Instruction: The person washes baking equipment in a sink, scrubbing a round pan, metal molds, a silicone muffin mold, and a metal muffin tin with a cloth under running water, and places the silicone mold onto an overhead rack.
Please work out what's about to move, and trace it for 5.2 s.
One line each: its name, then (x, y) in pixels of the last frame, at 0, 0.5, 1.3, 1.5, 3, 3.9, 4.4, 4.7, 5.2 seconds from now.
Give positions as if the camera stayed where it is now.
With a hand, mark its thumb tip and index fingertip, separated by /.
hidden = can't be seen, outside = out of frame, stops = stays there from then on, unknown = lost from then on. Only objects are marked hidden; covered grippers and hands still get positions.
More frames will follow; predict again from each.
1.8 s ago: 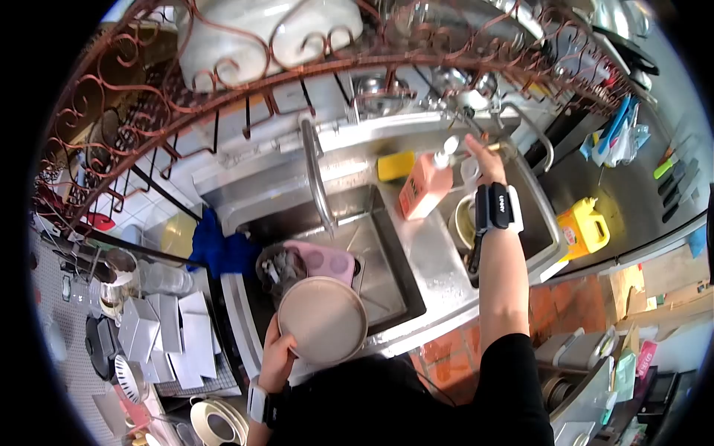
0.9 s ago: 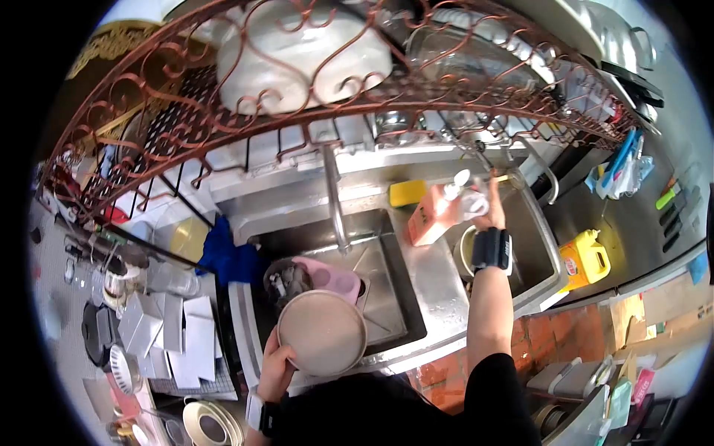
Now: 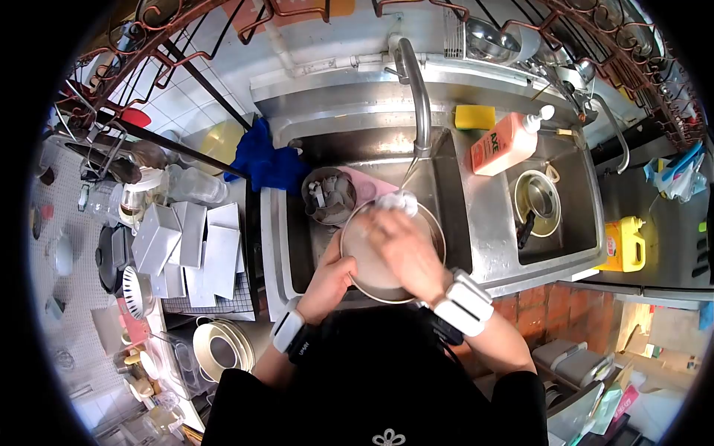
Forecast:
shallow round beige pan: (393, 251) (393, 246) (388, 240) (386, 241) (378, 240) (361, 246) (366, 248) (371, 255) (363, 204)
white dishcloth: (394, 206) (393, 205) (409, 208) (398, 211) (356, 267) (419, 241) (400, 218) (376, 206) (407, 255)
left hand: (356, 268)/(360, 224) (359, 270)/(360, 224) (352, 265)/(356, 218) (344, 265)/(350, 219) (344, 222)/(353, 217) (328, 231)/(333, 195) (333, 249)/(346, 201) (337, 248)/(356, 205) (333, 207)/(332, 169)
right hand: (383, 244)/(366, 221) (389, 228)/(377, 206) (377, 235)/(362, 207) (370, 253)/(349, 227) (356, 267)/(344, 262) (425, 225)/(408, 218) (398, 224)/(406, 202) (379, 210)/(385, 195) (405, 230)/(398, 217)

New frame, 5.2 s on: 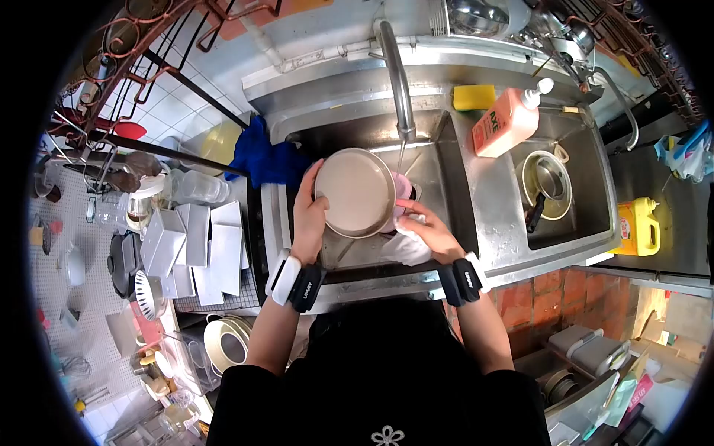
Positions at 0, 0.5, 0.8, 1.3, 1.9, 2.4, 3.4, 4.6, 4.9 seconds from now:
shallow round beige pan: (355, 193) (397, 178) (400, 178) (383, 173) (400, 170) (326, 235) (219, 284) stops
white dishcloth: (406, 243) (431, 212) (427, 200) (410, 211) (441, 187) (430, 239) (417, 264) (445, 279) (450, 265)
tall bear-shaped metal ring mold: (326, 182) (326, 182) (326, 182) (326, 182) (326, 182) (326, 182) (326, 182) (389, 191) (370, 175)
left hand: (325, 199)/(322, 160) (390, 185)/(382, 160) (371, 182)/(370, 179) (400, 220)/(404, 165) (389, 190)/(392, 178) (300, 252)/(305, 242) (216, 284)/(190, 291) (382, 211)/(388, 208) (371, 200)/(369, 199)
right hand: (400, 218)/(394, 205) (433, 194)/(436, 196) (433, 180)/(435, 189) (416, 192)/(410, 194) (451, 168)/(450, 164) (430, 221)/(421, 227) (413, 235)/(405, 243) (452, 255)/(440, 261) (465, 237)/(457, 239)

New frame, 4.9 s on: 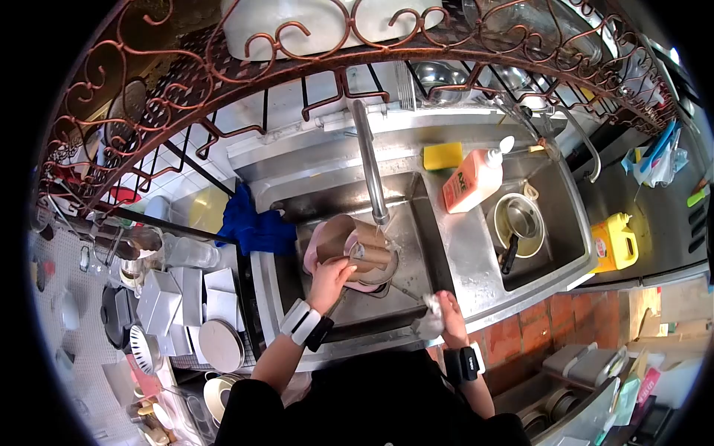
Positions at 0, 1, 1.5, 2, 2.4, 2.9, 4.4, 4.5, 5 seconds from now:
white dishcloth: (431, 319) (379, 258) (371, 251) (444, 234) (364, 254) (373, 229) (378, 280) (384, 273) (428, 246)
tall bear-shaped metal ring mold: (351, 248) (373, 237) (370, 232) (366, 254) (369, 291) (366, 270) (336, 235) (336, 238) (362, 250)
left hand: (354, 269)/(352, 267) (380, 268)/(381, 250) (373, 265)/(374, 252) (359, 267)/(362, 257) (369, 277)/(365, 274) (336, 259)/(345, 260) (335, 248)/(338, 248) (334, 249)/(338, 243) (326, 238)/(341, 239)
right hand: (442, 293)/(435, 295) (375, 261)/(380, 250) (373, 266)/(362, 254) (454, 221)/(449, 213) (367, 262)/(359, 242) (395, 235)/(373, 227) (400, 255)/(376, 260) (409, 250)/(384, 250) (443, 240)/(429, 230)

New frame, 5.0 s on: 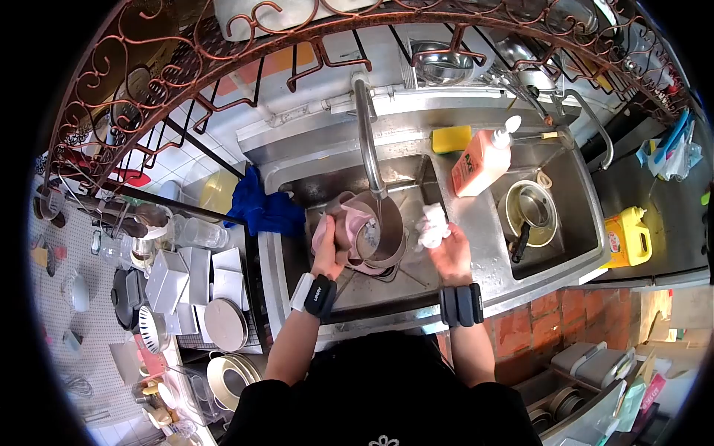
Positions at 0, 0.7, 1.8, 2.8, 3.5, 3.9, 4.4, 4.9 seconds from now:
white dishcloth: (432, 226) hidden (391, 241) (379, 238) (394, 242) (374, 260) (400, 272) (389, 271)
tall bear-shaped metal ring mold: (366, 230) (357, 227) (348, 230) (349, 237) (383, 230) (367, 257) (271, 266) (247, 300)
left hand: (328, 216)/(344, 218) (331, 210)/(342, 206) (326, 213)/(340, 216) (327, 225)/(340, 225) (319, 232)/(354, 228) (333, 271)/(321, 239) (264, 293)/(226, 262) (222, 319)/(230, 309)
right hand: (447, 221)/(433, 211) (361, 241)/(370, 260) (418, 213)/(385, 224) (402, 211)/(369, 218) (420, 227)/(382, 228) (398, 249)/(383, 252) (400, 258)/(390, 264) (384, 258)/(376, 262)

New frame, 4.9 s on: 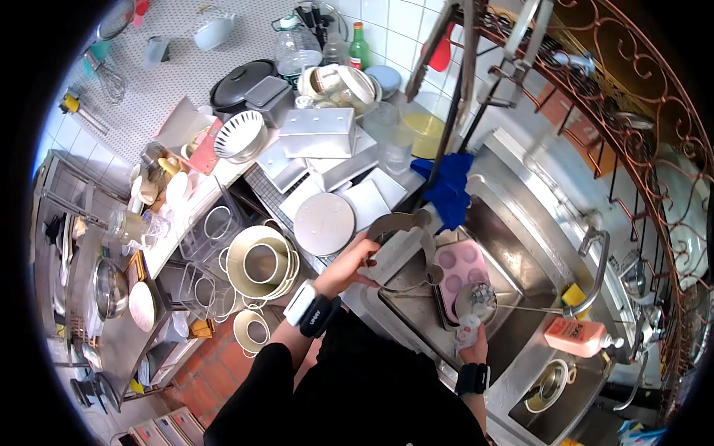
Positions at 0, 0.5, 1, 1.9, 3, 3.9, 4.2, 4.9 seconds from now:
white dishcloth: (467, 330) (467, 339) (463, 342) (461, 404) hidden (459, 339) stops
tall bear-shaped metal ring mold: (402, 252) (307, 206) (325, 200) stops
bunch of small metal cutters: (481, 298) (481, 298) (481, 298) (479, 303) (483, 300) (477, 293) (500, 310) (438, 256)
left hand: (376, 245)/(381, 241) (289, 220)/(297, 221) (298, 210)/(292, 210) (475, 288)/(481, 286) (476, 296)/(498, 287) (489, 291)/(491, 290) (497, 309)/(499, 305) (436, 243)/(447, 244)
right hand: (482, 323)/(474, 319) (483, 330)/(474, 326) (480, 333)/(470, 326) (494, 407)/(491, 397) (469, 339)/(469, 340) (491, 303)/(487, 296) (515, 319)/(506, 306) (457, 262)/(456, 251)

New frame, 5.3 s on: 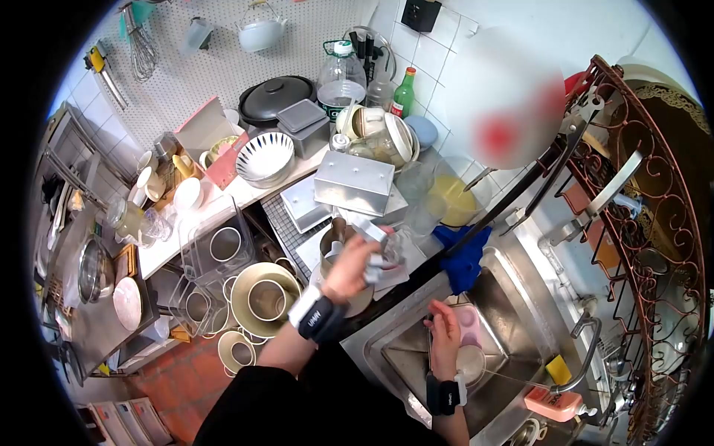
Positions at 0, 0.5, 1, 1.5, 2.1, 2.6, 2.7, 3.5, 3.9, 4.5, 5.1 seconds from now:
white dishcloth: (441, 392) (441, 392) (441, 392) (441, 392) (441, 392) (440, 391) (435, 398) (515, 381) (493, 381) (498, 386) (490, 391)
bunch of small metal cutters: (378, 248) (365, 245) stops
shallow round beige pan: (467, 365) (467, 365) (467, 365) (456, 361) (477, 353) (447, 334) (453, 346) (500, 388) (508, 374) stops
left hand: (382, 246)/(392, 236) (356, 246)/(366, 230) (351, 290)/(361, 275) (426, 386)/(434, 379) (469, 361)/(466, 353) (441, 345)/(447, 337) (450, 351)/(453, 340) (505, 377)/(506, 372) (510, 361)/(512, 361) stops
right hand: (439, 316)/(437, 304) (453, 338)/(451, 329) (481, 387)/(479, 385) (460, 378)/(458, 379) (487, 381)/(480, 379) (435, 390)/(436, 389) (434, 395)/(434, 394) (510, 382)/(520, 377) (495, 383)/(503, 374) (498, 386)/(507, 376) (494, 387)/(497, 383)

